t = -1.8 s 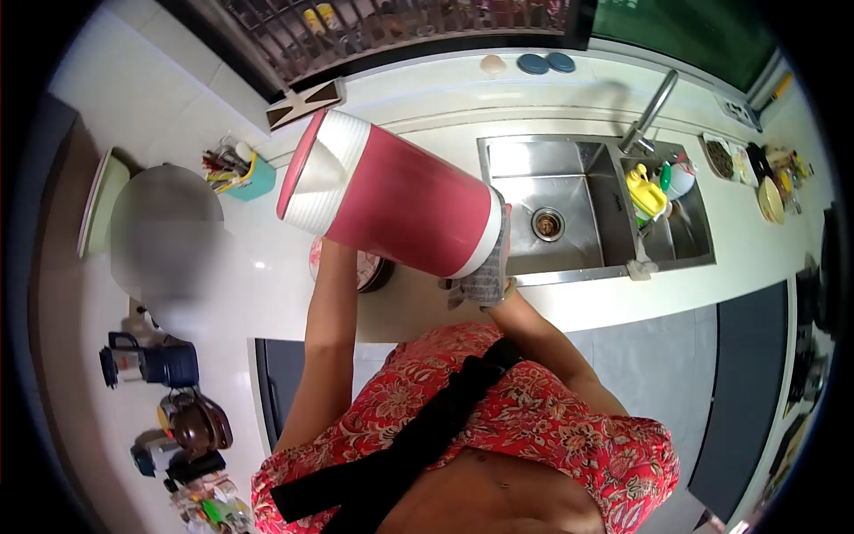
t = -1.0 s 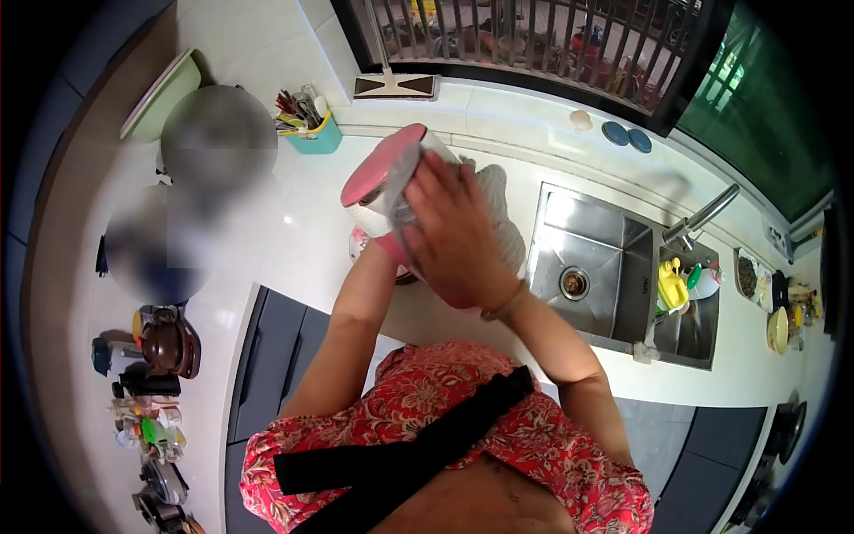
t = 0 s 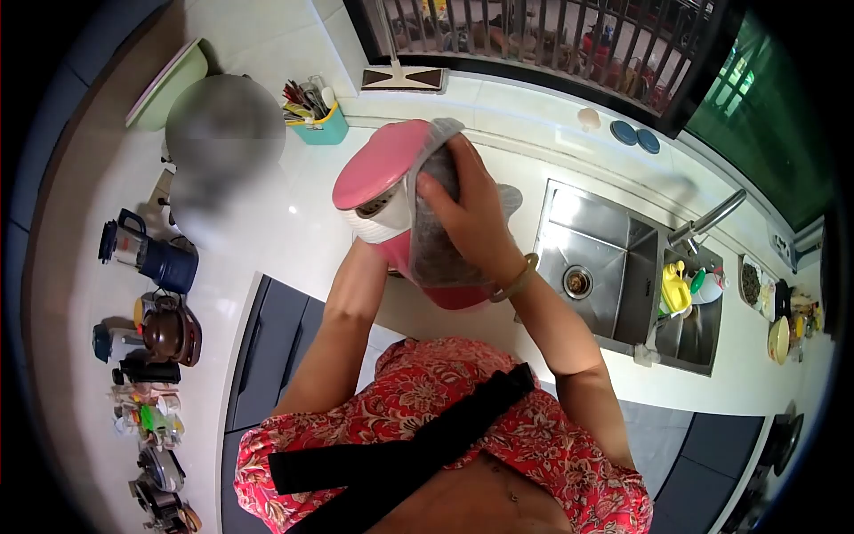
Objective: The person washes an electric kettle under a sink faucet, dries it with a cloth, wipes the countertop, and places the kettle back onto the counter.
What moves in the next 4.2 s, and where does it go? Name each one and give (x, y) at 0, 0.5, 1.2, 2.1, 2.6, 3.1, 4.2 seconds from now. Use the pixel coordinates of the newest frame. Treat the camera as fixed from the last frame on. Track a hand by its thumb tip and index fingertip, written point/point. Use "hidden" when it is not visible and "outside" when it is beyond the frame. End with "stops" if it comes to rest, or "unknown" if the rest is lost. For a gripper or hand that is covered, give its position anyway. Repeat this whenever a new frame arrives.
pink and white electric kettle: (411, 211) (426, 226) (406, 200) (482, 174) (508, 182) (511, 175) (499, 181)
gray striped cloth: (438, 214) (488, 223) (489, 286) (534, 267) (510, 275) (514, 286) (477, 268)
left hand: (430, 167)/(432, 141) (391, 160)/(391, 143) (363, 152)/(362, 142) (414, 169)/(410, 168) (488, 192)/(476, 187) (498, 181)/(485, 182) (470, 261)/(475, 256)
right hand: (429, 175)/(442, 136) (450, 163)/(433, 155) (482, 218)/(476, 193) (505, 203)/(500, 193) (506, 234)/(501, 221) (502, 272)/(493, 262) (495, 228)/(496, 229)

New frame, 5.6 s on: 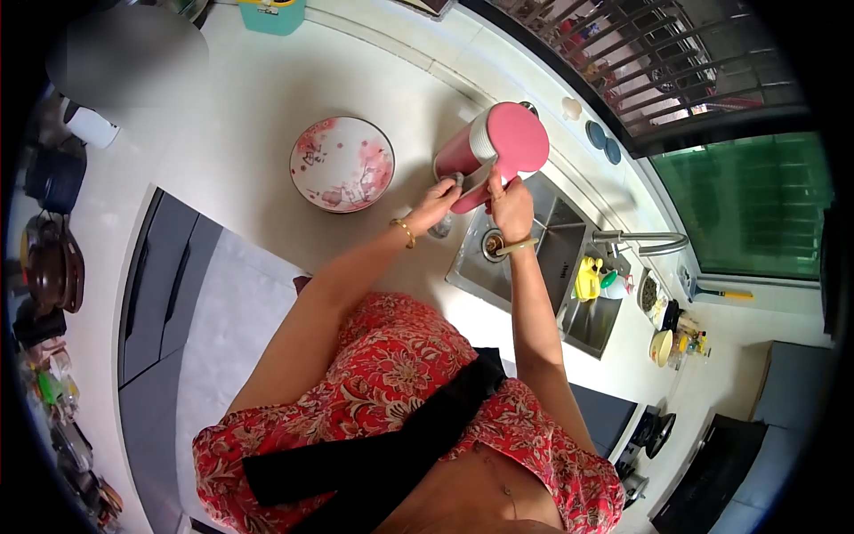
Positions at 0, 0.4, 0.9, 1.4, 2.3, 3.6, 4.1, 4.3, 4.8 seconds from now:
pink and white electric kettle: (491, 150) (492, 136) (492, 113) (484, 103) (369, 43) (359, 43) (359, 43) (359, 43) (415, 44)
gray striped cloth: (447, 207) (430, 216) (447, 223) (438, 224) (475, 147) (468, 313) (470, 256) (427, 242) (469, 218)
left hand: (457, 185)/(459, 190) (429, 199)/(429, 201) (462, 207)/(462, 211) (483, 148)/(472, 131) (372, 56)/(373, 43) (328, 126)/(328, 114) (274, 179)/(271, 168) (249, 203)/(246, 195) (202, 280)/(202, 274)
right hand: (491, 170)/(501, 191) (490, 152)/(500, 159) (462, 232)/(461, 237) (434, 237)/(436, 217) (475, 147)/(485, 130) (461, 314)/(484, 292) (481, 263)/(493, 254) (450, 228)/(462, 214) (419, 58)/(441, 68)

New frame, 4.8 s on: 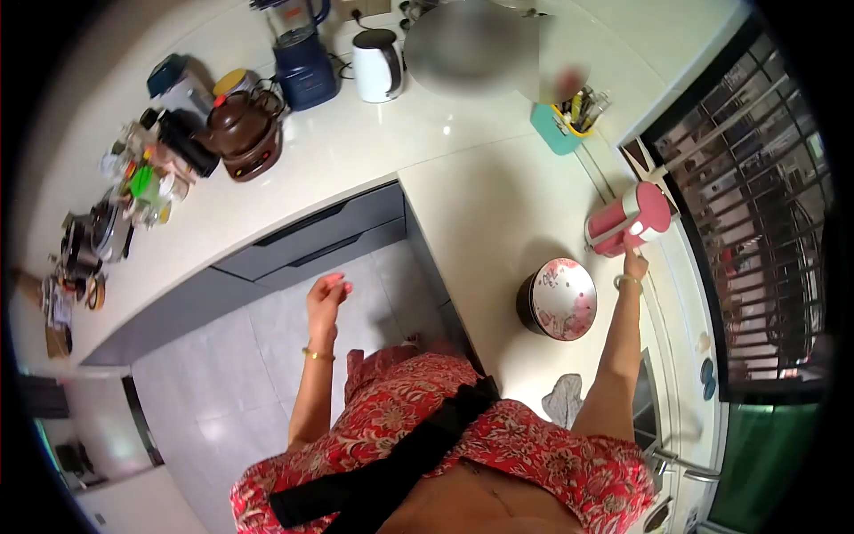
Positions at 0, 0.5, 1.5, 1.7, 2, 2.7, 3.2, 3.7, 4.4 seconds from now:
pink and white electric kettle: (627, 220) (631, 221) (509, 132) (470, 136) (470, 139) (587, 91) (535, 87) (420, 78) (389, 72)
left hand: (340, 283)/(344, 278) (357, 274)/(360, 273) (329, 286)/(330, 282) (315, 292)/(316, 287) (325, 295)/(327, 291) (395, 198)/(397, 198) (392, 178)/(395, 178) (336, 216)/(337, 214) (336, 194)/(339, 195)
right hand: (624, 240)/(634, 257) (634, 221)/(635, 224) (556, 135)/(559, 134) (518, 127)/(519, 129) (521, 131)/(522, 133) (610, 87)/(613, 98) (575, 78)/(573, 75) (455, 62)/(457, 59) (427, 48)/(421, 45)

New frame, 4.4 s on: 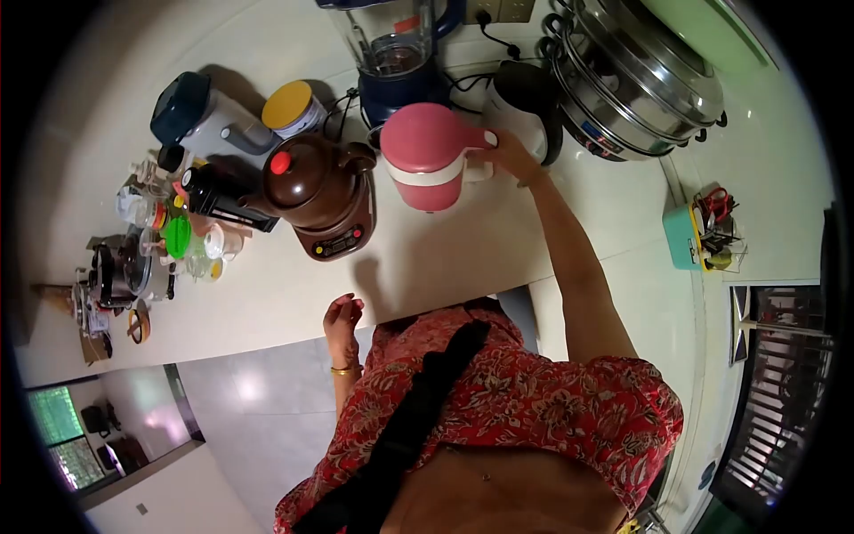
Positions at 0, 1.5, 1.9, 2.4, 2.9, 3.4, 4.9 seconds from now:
gray striped cloth: (608, 484) (608, 484) (608, 484) (608, 484) (608, 484) (608, 484) (666, 427)
white kettle with black lid: (524, 109) (524, 109) (524, 109) (517, 110) (511, 109) (513, 127) (513, 127)
left hand: (345, 301)/(349, 298) (454, 275)/(459, 273) (573, 174)/(530, 158) (557, 133)/(504, 130) (532, 149)/(517, 151) (594, 341)/(592, 342) (535, 452)/(533, 449)
right hand: (468, 157)/(467, 140) (513, 342)/(516, 340) (556, 406)/(556, 404) (564, 428)/(563, 426) (563, 424)/(561, 424) (591, 461)/(600, 463) (649, 421)/(669, 421)

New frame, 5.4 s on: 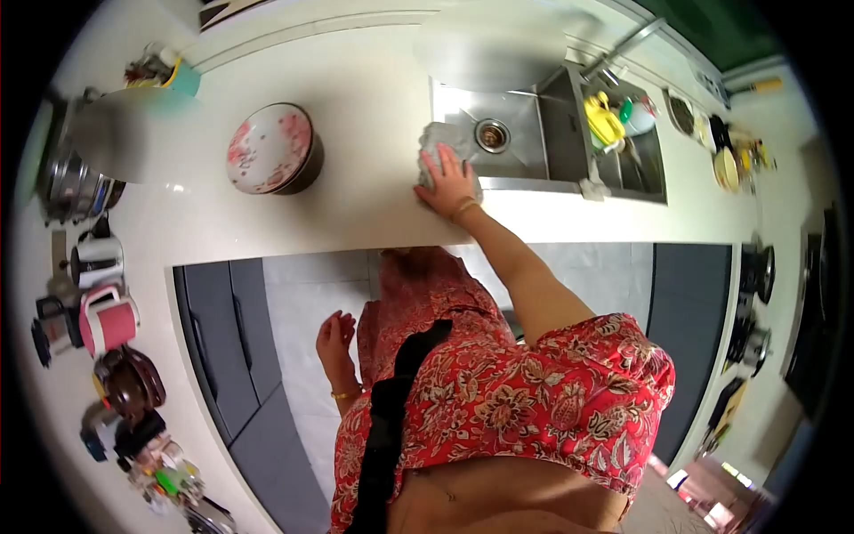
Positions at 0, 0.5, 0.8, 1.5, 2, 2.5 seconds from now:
gray striped cloth: (447, 154) (500, 178) (463, 151) (478, 36) (467, 165) (425, 162)
pink floral plate: (270, 148) (270, 148) (270, 148) (270, 148) (270, 148) (160, 212)
left hand: (343, 319)/(349, 313) (332, 267)/(339, 264) (338, 216)/(347, 214) (324, 222)/(331, 218) (233, 236)/(246, 228) (178, 222)/(182, 217)
right hand: (427, 188)/(438, 152) (483, 187)/(494, 162) (475, 162)/(477, 149) (466, 74)/(473, 47) (449, 146)/(449, 129) (423, 166)/(422, 151)

